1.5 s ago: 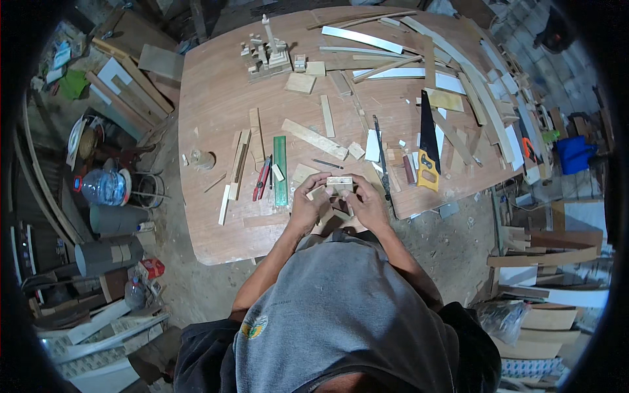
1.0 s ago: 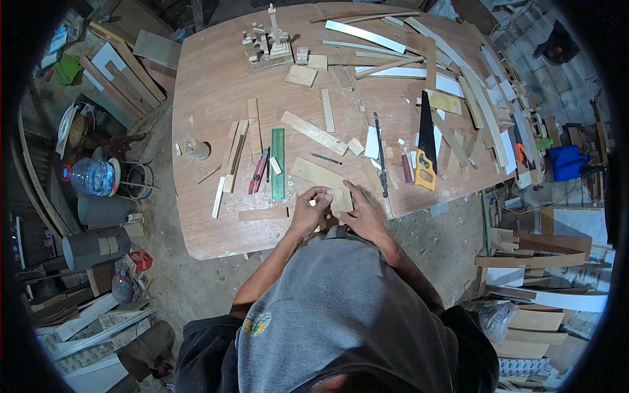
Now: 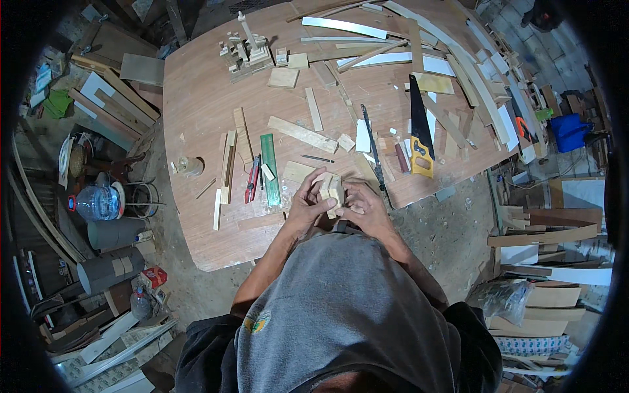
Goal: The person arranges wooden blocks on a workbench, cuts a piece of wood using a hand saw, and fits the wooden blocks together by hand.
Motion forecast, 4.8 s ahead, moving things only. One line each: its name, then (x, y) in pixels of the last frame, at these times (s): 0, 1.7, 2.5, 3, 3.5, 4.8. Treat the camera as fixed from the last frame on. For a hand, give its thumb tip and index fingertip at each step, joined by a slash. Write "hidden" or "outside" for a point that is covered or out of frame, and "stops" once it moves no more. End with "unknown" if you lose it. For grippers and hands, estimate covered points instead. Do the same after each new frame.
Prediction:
small stacked wooden block assembly: (331, 194) (352, 190) (349, 191) (339, 184) (344, 183) (348, 169)
left hand: (335, 201)/(329, 174) (362, 211)/(344, 169) (356, 195)/(348, 169) (338, 182)/(336, 166) (351, 201)/(339, 160) (341, 176)/(336, 158)
right hand: (337, 212)/(341, 186) (365, 205)/(362, 186) (362, 191)/(360, 179) (351, 183)/(347, 175) (357, 186)/(346, 173) (355, 177)/(361, 159)

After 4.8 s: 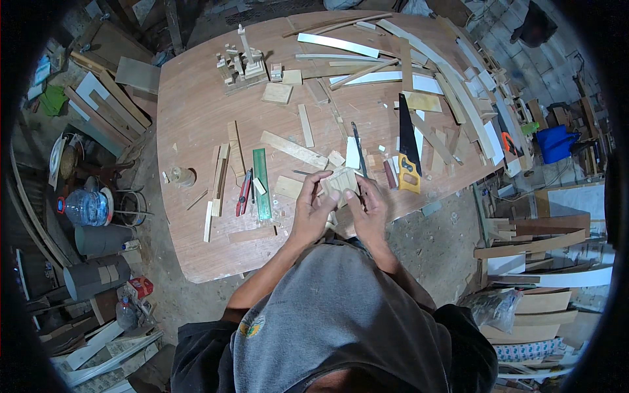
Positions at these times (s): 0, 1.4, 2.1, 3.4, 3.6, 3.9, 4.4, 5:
small stacked wooden block assembly: (340, 185) (338, 198) (313, 198) (304, 219) (298, 212) (295, 213) (304, 210) (309, 205)
left hand: (334, 192)/(330, 174) (339, 213)/(336, 185) (302, 196)/(309, 182) (288, 192)/(289, 178) (285, 212)/(286, 195) (298, 220)/(292, 205) (289, 213)/(294, 201) (305, 209)/(296, 185)
right hand: (347, 193)/(353, 175) (342, 220)/(343, 186) (326, 219)/(324, 189) (308, 227)/(304, 214) (304, 220)/(299, 209) (303, 220)/(296, 206) (315, 218)/(308, 197) (315, 216)/(319, 194)

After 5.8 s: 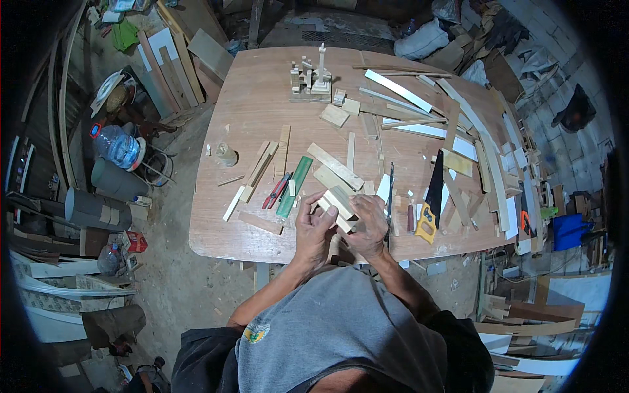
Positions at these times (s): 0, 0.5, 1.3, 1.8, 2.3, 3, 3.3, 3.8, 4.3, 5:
small stacked wooden block assembly: (337, 207) (329, 211) (337, 209) (333, 206) (324, 198) (324, 197) (327, 193) (327, 193) (331, 196) (334, 202)
left hand: (335, 209)/(324, 191) (325, 211)/(316, 198) (341, 231)/(331, 211) (337, 221)/(323, 199) (322, 208)/(309, 191) (327, 205)/(310, 183) (328, 202)/(317, 181) (316, 197)/(315, 176) (322, 193)/(325, 177) (328, 198)/(326, 187)
right hand: (336, 221)/(352, 202) (335, 227)/(345, 204) (347, 232)/(348, 206) (343, 226)/(344, 201) (329, 218)/(331, 195) (333, 220)/(332, 196) (335, 216)/(331, 197) (328, 215)/(343, 180) (332, 221)/(346, 182) (334, 217)/(348, 190)

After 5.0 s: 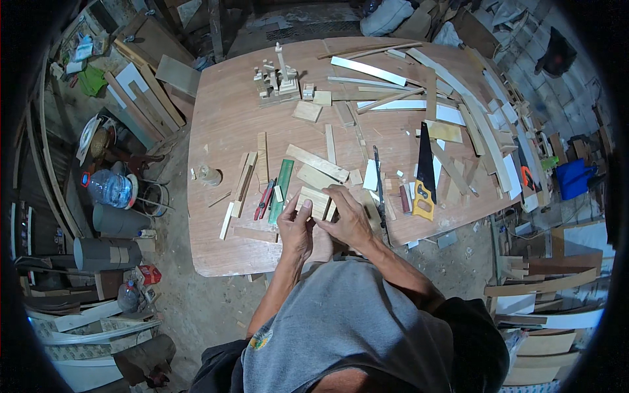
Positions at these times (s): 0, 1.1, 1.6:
right hand: (319, 218)/(326, 188) (313, 214)/(321, 182) (321, 205)/(319, 183)

